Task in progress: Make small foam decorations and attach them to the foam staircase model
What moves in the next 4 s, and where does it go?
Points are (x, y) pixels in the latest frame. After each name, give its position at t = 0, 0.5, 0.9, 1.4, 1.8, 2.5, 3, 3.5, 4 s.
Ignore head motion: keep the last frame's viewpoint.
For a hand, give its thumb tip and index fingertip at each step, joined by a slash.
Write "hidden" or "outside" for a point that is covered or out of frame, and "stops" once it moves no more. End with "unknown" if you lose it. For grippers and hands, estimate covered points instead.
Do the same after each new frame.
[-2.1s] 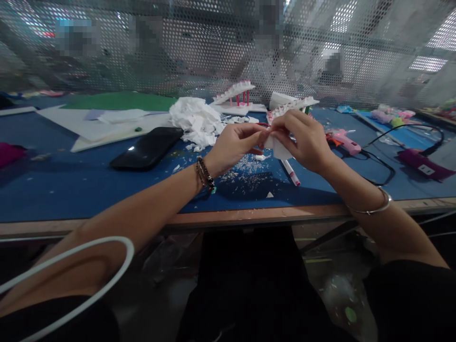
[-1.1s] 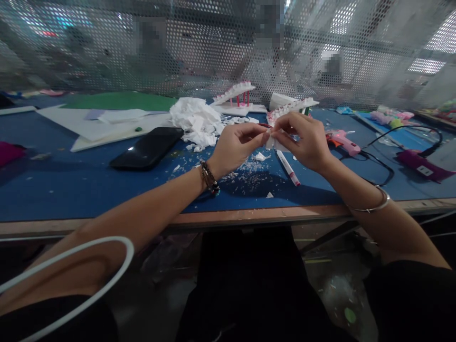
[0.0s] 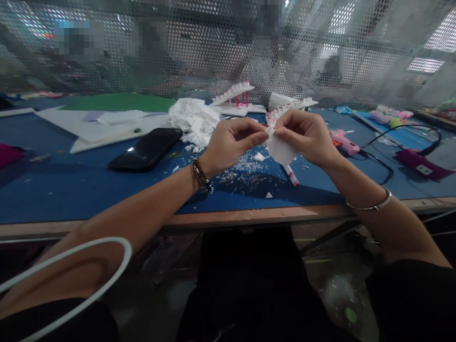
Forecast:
right hand: (272, 131)/(275, 134) (268, 136)/(274, 136) (266, 138)/(277, 138) (271, 135)/(272, 133) (276, 131)/(275, 132) (269, 133)/(272, 138) (270, 135)/(269, 137) (271, 134)/(275, 132) (272, 130)/(270, 130)

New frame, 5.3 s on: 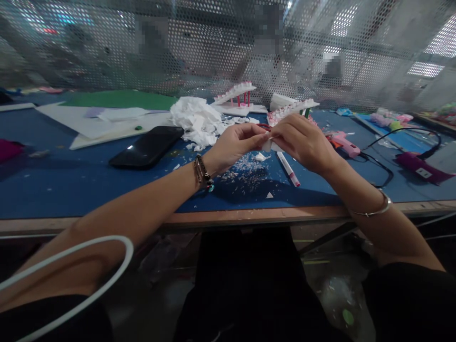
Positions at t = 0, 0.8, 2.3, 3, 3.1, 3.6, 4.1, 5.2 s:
small white paper piece: (271, 143) (276, 148) (276, 149) (270, 141) (269, 142) (273, 144) (277, 146) (279, 149)
left hand: (271, 136)/(266, 142) (271, 142)/(272, 139) (276, 134)/(271, 135) (273, 140)/(264, 143) (274, 141)/(265, 143) (272, 141)/(272, 139) (268, 137)/(275, 136) (274, 147)/(275, 142)
right hand: (273, 140)/(268, 140) (272, 136)/(276, 138) (274, 136)/(273, 130) (276, 144)/(270, 143) (275, 143)/(271, 143) (273, 138)/(277, 140) (273, 135)/(274, 136) (270, 141)/(279, 141)

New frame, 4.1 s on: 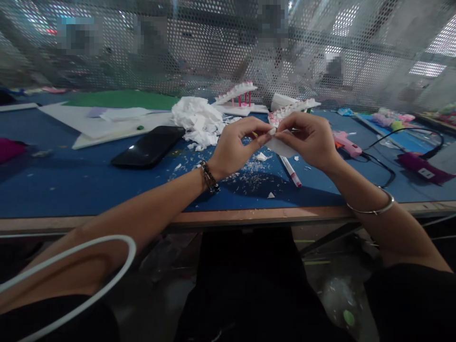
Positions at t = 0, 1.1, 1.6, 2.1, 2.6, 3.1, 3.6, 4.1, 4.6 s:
left hand: (270, 136)/(277, 136) (277, 146)/(277, 141) (278, 140)/(276, 140) (276, 138)/(273, 141) (274, 141)/(272, 143) (277, 148)/(266, 157) (274, 140)/(269, 148) (275, 143)/(266, 153) (275, 144)/(271, 145)
right hand: (275, 135)/(276, 136) (272, 141)/(281, 140) (274, 142)/(276, 123) (276, 143)/(271, 140) (274, 143)/(273, 144) (272, 144)/(279, 147) (277, 142)/(272, 142) (275, 142)/(271, 145) (273, 140)/(277, 142)

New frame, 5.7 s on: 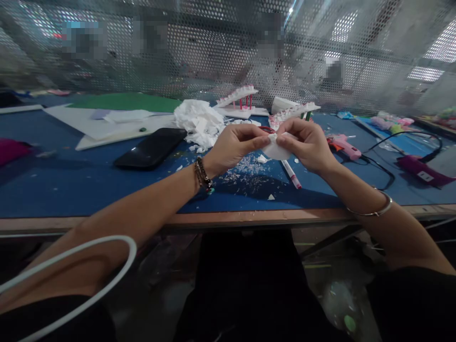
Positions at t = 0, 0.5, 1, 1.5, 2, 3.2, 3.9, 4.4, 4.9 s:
small white paper piece: (275, 148) (279, 146) (275, 144) (271, 144) (271, 145) (272, 142) stops
left hand: (274, 140)/(268, 145) (275, 137)/(273, 142) (276, 139)/(272, 139) (272, 133)/(269, 141) (275, 139)/(271, 146) (270, 139)/(275, 143) (273, 136)/(272, 139) (273, 134)/(268, 148) (273, 140)/(275, 136)
right hand: (275, 139)/(277, 139) (274, 139)/(279, 138) (275, 138)/(277, 135) (278, 143)/(265, 137) (278, 143)/(271, 143) (277, 139)/(278, 138) (277, 137)/(285, 138) (277, 133)/(286, 136) (273, 138)/(280, 139)

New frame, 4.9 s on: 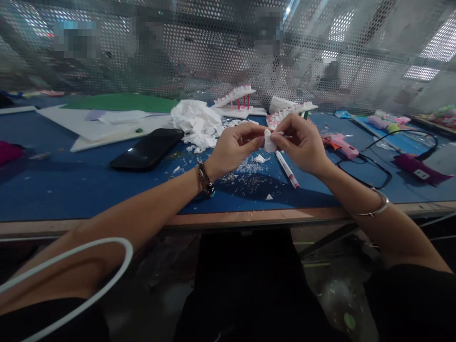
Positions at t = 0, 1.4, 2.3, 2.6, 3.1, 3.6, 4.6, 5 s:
left hand: (270, 140)/(272, 136) (270, 137)/(269, 144) (272, 146)/(270, 151) (270, 144)/(272, 147) (270, 142)/(269, 143) (275, 148)/(275, 140) (272, 144)/(267, 138) (271, 145)/(266, 141)
right hand: (271, 138)/(278, 139) (273, 144)/(260, 142) (270, 145)/(274, 144) (271, 144)/(274, 143) (272, 139)/(273, 139) (271, 141)/(274, 146) (270, 142)/(274, 139) (272, 140)/(274, 143)

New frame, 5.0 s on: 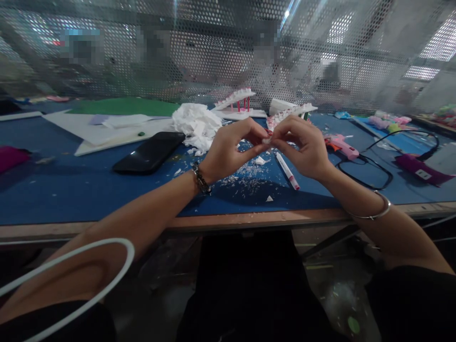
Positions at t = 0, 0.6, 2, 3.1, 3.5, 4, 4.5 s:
pink hot glue gun: (343, 147) (343, 147) hidden (306, 102) (306, 103) (326, 94) (338, 141)
left hand: (271, 147)/(266, 143) (268, 150)/(266, 148) (262, 142)/(261, 139) stops

